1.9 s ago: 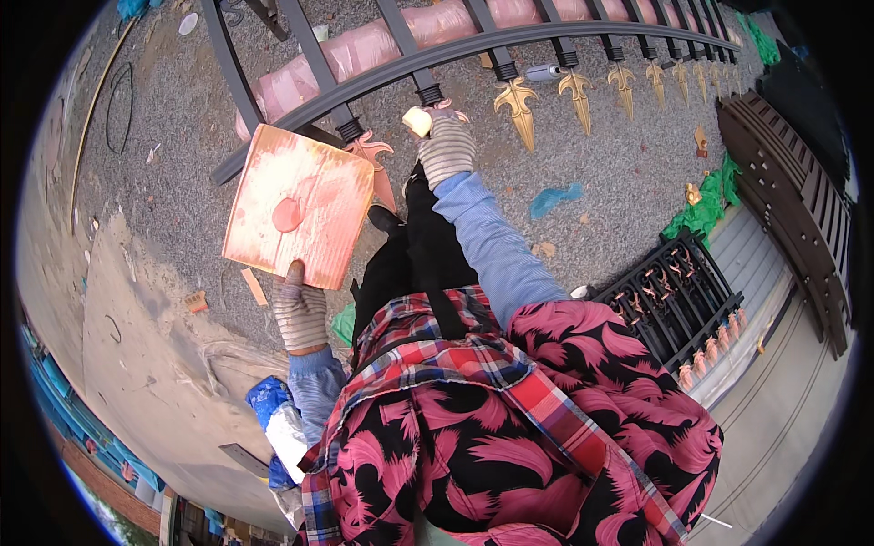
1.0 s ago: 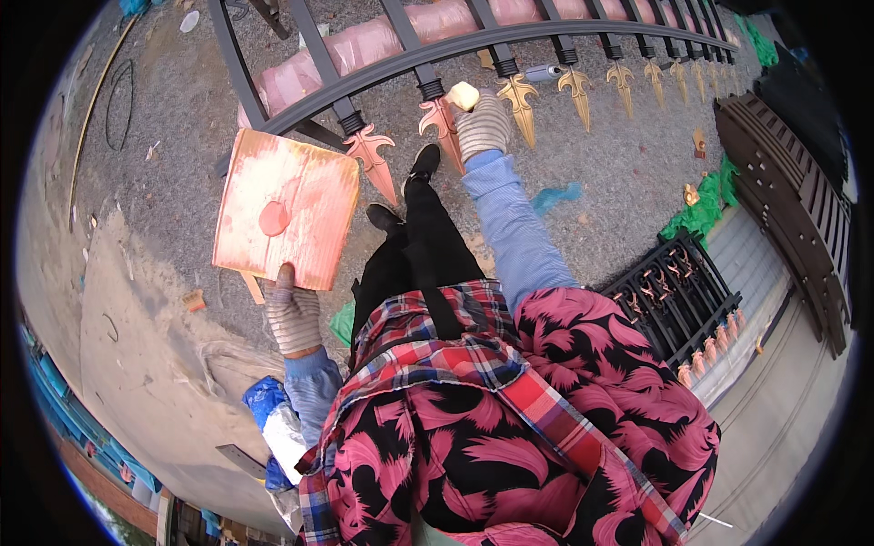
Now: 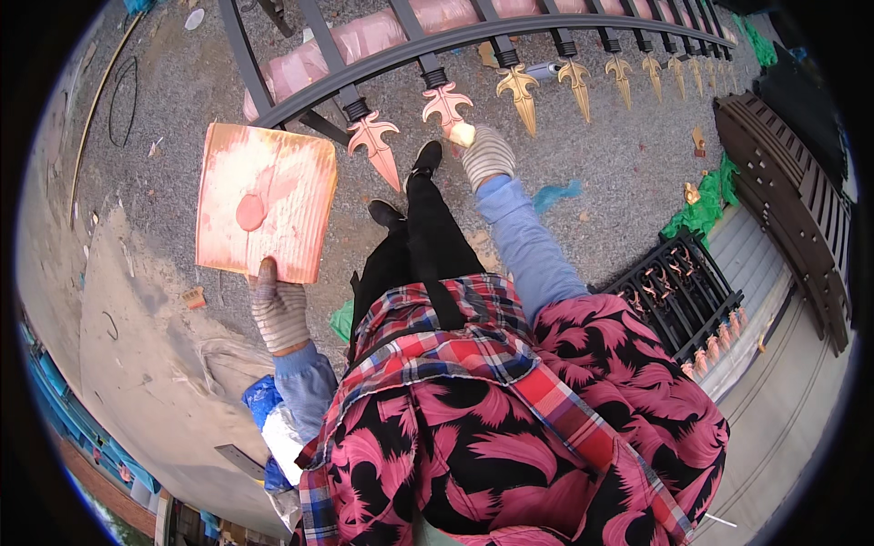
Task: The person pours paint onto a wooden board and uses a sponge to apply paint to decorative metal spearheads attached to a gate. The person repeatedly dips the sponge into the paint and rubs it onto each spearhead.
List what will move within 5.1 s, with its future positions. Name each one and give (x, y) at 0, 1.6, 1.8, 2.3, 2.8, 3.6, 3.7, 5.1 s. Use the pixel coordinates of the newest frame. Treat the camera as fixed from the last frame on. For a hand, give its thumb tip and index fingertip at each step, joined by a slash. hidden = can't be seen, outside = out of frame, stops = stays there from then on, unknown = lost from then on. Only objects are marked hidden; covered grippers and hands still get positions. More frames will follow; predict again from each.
paint-covered square board: (265, 203) (239, 253) (238, 256) (257, 234) (361, 172) (386, 105) (377, 112) (368, 122)
small yellow sponge: (462, 135) (399, 99) (393, 98) (381, 146) (408, 159) (572, 100) (564, 111) (513, 91)
left hand: (269, 265)/(256, 239) (257, 309)/(244, 286) (257, 310)/(245, 287) (268, 294)/(256, 264) (362, 234)/(355, 206) (394, 170)/(366, 142) (385, 173)/(355, 149) (378, 180)/(353, 162)
right hand: (449, 146)/(470, 134) (389, 109)/(409, 98) (383, 113)/(403, 100) (386, 157)/(393, 138) (403, 180)/(413, 143) (563, 108)/(575, 96) (555, 119)/(565, 108) (516, 94)/(515, 80)

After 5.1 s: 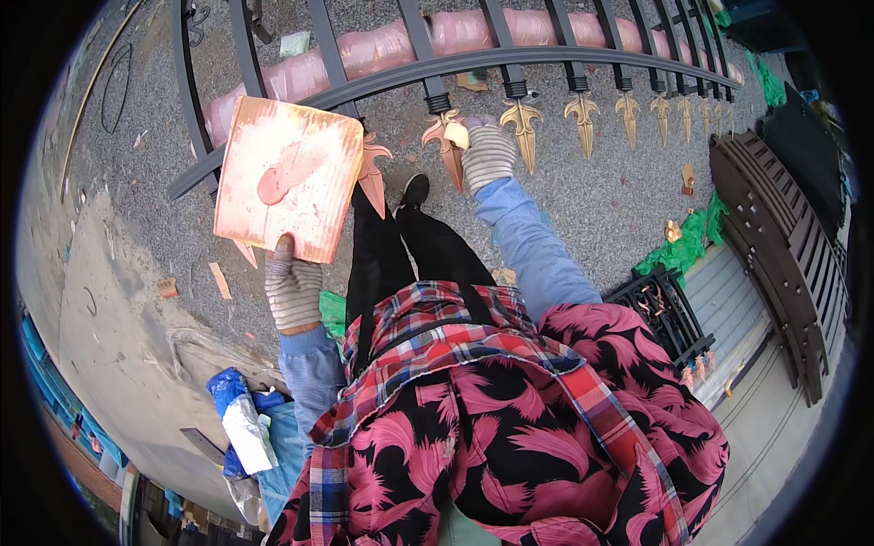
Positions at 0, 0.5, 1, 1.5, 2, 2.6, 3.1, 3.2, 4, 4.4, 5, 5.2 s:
paint-covered square board: (288, 179) (290, 178) (290, 177) (289, 179) (285, 185) (291, 179) (289, 181) (290, 180) (242, 201) (257, 195) (400, 157) (430, 163)
small yellow sponge: (456, 135) (469, 132) (471, 125) (459, 124) (463, 126) (464, 124) (480, 117) (491, 123) (487, 190) (485, 194) (510, 157) (454, 164)
left hand: (289, 241)/(277, 214) (291, 238)/(277, 213) (292, 240)/(279, 214) (288, 242)/(274, 215) (287, 244)/(273, 218) (289, 241)/(278, 217) (287, 240)/(274, 215) (287, 240)/(276, 216) (250, 263)/(243, 242) (261, 258)/(252, 235) (382, 222)/(373, 195) (411, 219)/(407, 196)
right hand: (459, 139)/(460, 123) (476, 136)/(475, 121) (475, 128)/(479, 115) (450, 133)/(468, 127) (448, 134)/(465, 127) (456, 133)/(477, 122) (467, 121)/(486, 118) (474, 128)/(492, 127) (477, 201)/(488, 197) (479, 200)/(488, 189) (490, 173)/(513, 142) (462, 177)/(471, 148)

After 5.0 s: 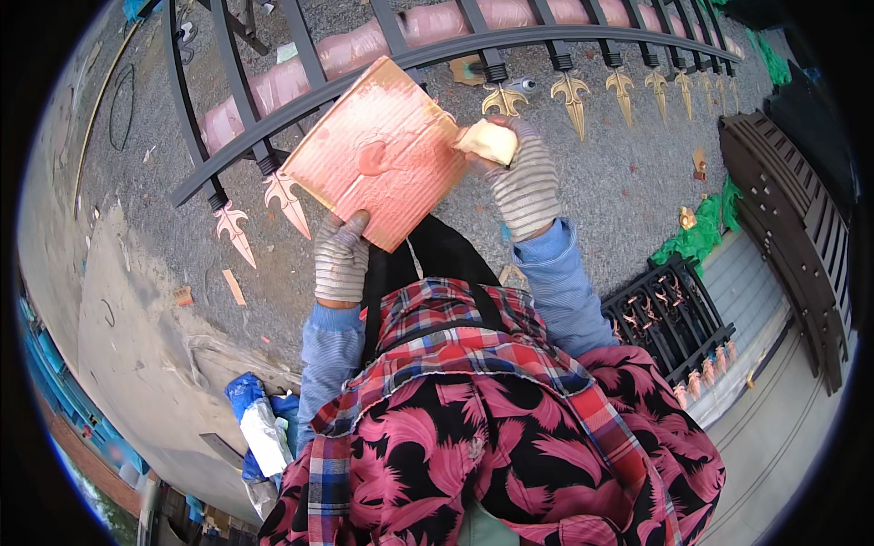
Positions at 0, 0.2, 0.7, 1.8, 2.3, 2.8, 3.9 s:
paint-covered square board: (378, 152) (411, 156) (380, 132) (346, 131) (339, 132) stops
small yellow sponge: (486, 142) (430, 154) (519, 113) (497, 123) (522, 109) (529, 95) (522, 146)
left hand: (363, 216)/(356, 191) (395, 212)/(391, 190) (353, 190)/(347, 169) (326, 194)/(315, 169) (320, 196)/(308, 170) (321, 198)/(305, 175) (312, 197)/(308, 172)
right hand: (467, 159)/(489, 126) (440, 166)/(446, 137) (508, 122)/(524, 118) (486, 131)/(503, 122) (513, 116)/(527, 111) (522, 102)/(538, 98) (514, 156)/(529, 151)

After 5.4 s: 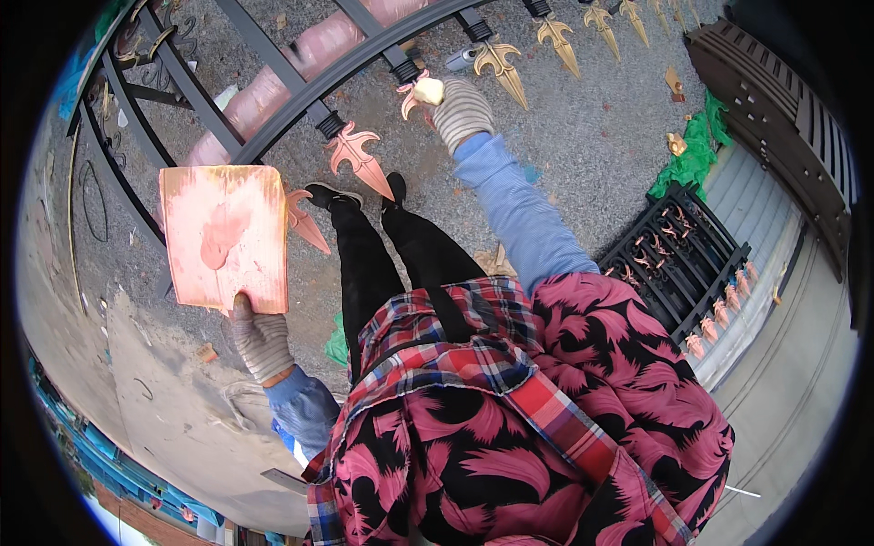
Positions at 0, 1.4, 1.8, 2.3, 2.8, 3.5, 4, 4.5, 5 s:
paint-covered square board: (224, 238) (246, 372) (262, 375) (289, 375) (293, 278) (315, 171) (285, 179) (297, 161) (303, 150)
small yellow sponge: (427, 91) (355, 211) (343, 217) (267, 228) (307, 297) (484, 42) (468, 83) (491, 71) (487, 68)
left hand: (239, 298)/(234, 277) (276, 404)/(271, 387) (291, 404)/(280, 390) (318, 408)/(308, 392) (323, 324)/(308, 304) (336, 238)/(317, 214) (300, 243)/(286, 225) (303, 231)/(294, 213) (306, 221)/(295, 203)
right hand: (432, 108)/(443, 91) (361, 220)/(361, 201) (342, 237)/(346, 209) (267, 241)/(278, 219) (313, 311)/(300, 283) (474, 65)/(486, 32) (468, 98)/(480, 75) (490, 83)/(502, 71) (482, 80)/(494, 66)

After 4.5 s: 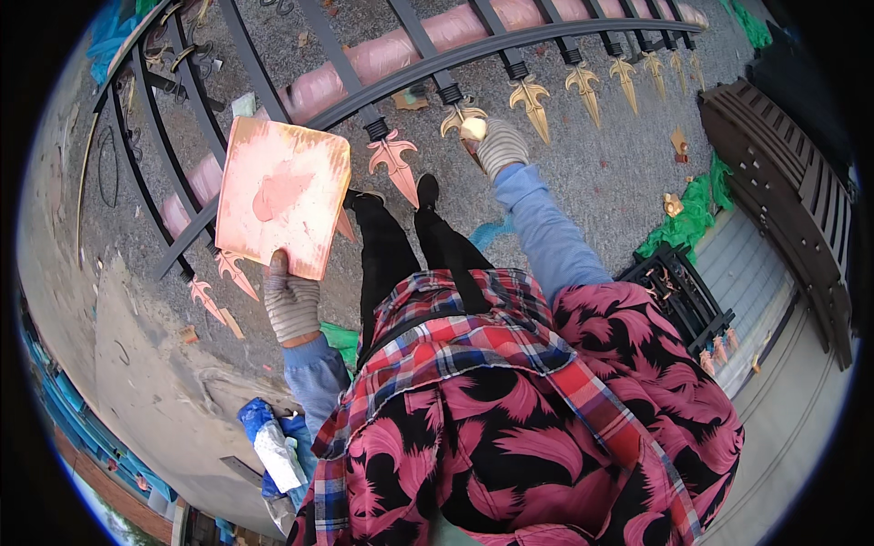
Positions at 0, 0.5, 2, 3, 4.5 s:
small yellow sponge: (472, 130) (468, 127) (451, 117) (453, 126) (492, 170)
right hand: (469, 142)/(484, 130) (461, 138)/(476, 125) (448, 128)/(463, 112) (456, 135)/(469, 124) (488, 178)/(499, 169)

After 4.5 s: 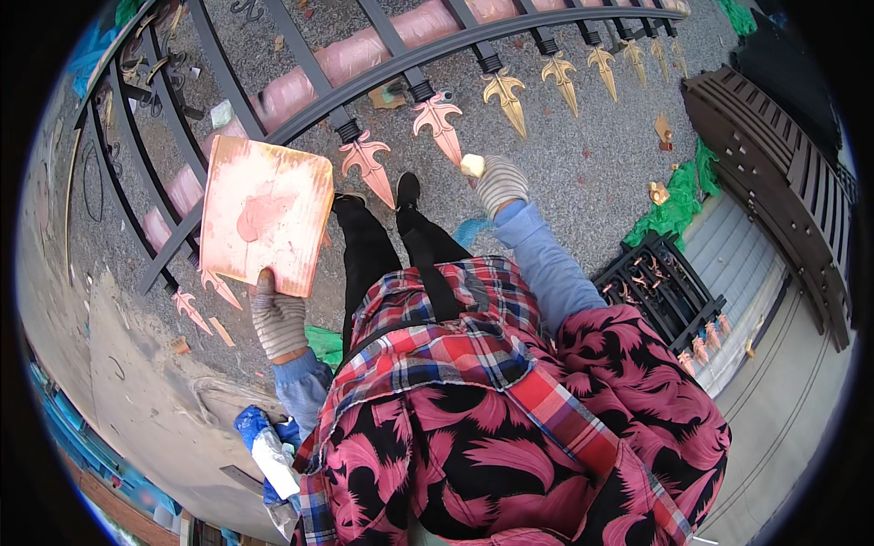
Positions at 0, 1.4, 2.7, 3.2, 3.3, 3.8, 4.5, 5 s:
paint-covered square board: (266, 214) (261, 321) (349, 198) (345, 185) (346, 181) (349, 165) (335, 183) (335, 189)
small yellow sponge: (471, 167) (334, 191) (367, 176) (512, 91) (498, 80) (507, 87) (499, 84) (499, 84)
left hand: (266, 274)/(260, 255) (285, 363)/(277, 348) (348, 255)/(337, 230) (348, 244)/(336, 228) (347, 241)/(335, 226) (348, 225)/(333, 210) (339, 239)/(323, 225) (335, 244)/(323, 231)
right hand: (466, 174)/(478, 164) (342, 197)/(348, 183) (369, 203)/(370, 172) (503, 104)/(517, 90) (493, 95)/(507, 84) (498, 97)/(513, 85) (495, 96)/(504, 82) (492, 93)/(508, 85)

